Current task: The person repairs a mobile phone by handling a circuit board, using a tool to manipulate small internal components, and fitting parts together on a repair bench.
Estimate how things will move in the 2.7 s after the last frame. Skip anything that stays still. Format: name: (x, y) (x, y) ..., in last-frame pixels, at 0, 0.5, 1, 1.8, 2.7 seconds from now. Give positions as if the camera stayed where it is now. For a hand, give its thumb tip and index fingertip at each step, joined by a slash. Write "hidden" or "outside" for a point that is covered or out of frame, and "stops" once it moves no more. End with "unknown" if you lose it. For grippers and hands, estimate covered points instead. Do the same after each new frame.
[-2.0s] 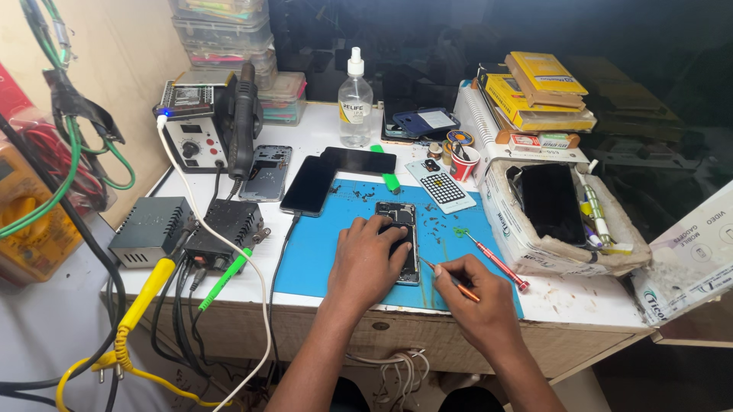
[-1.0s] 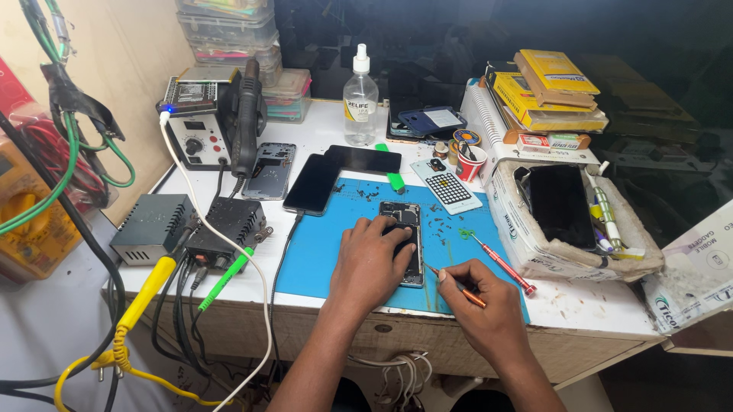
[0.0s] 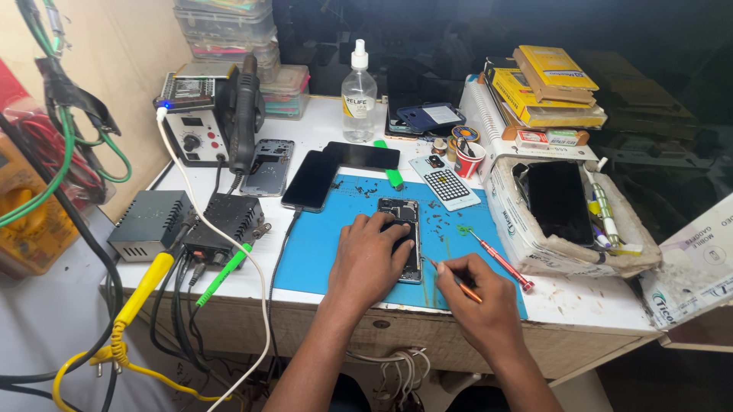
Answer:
orange-handled precision knife: (459, 285) (456, 281) (460, 285) (448, 260) (472, 244)
right hand: (440, 270)/(442, 273) (438, 270)/(441, 275) (439, 271)/(442, 272) (421, 260)/(421, 250) (446, 241)/(452, 224)

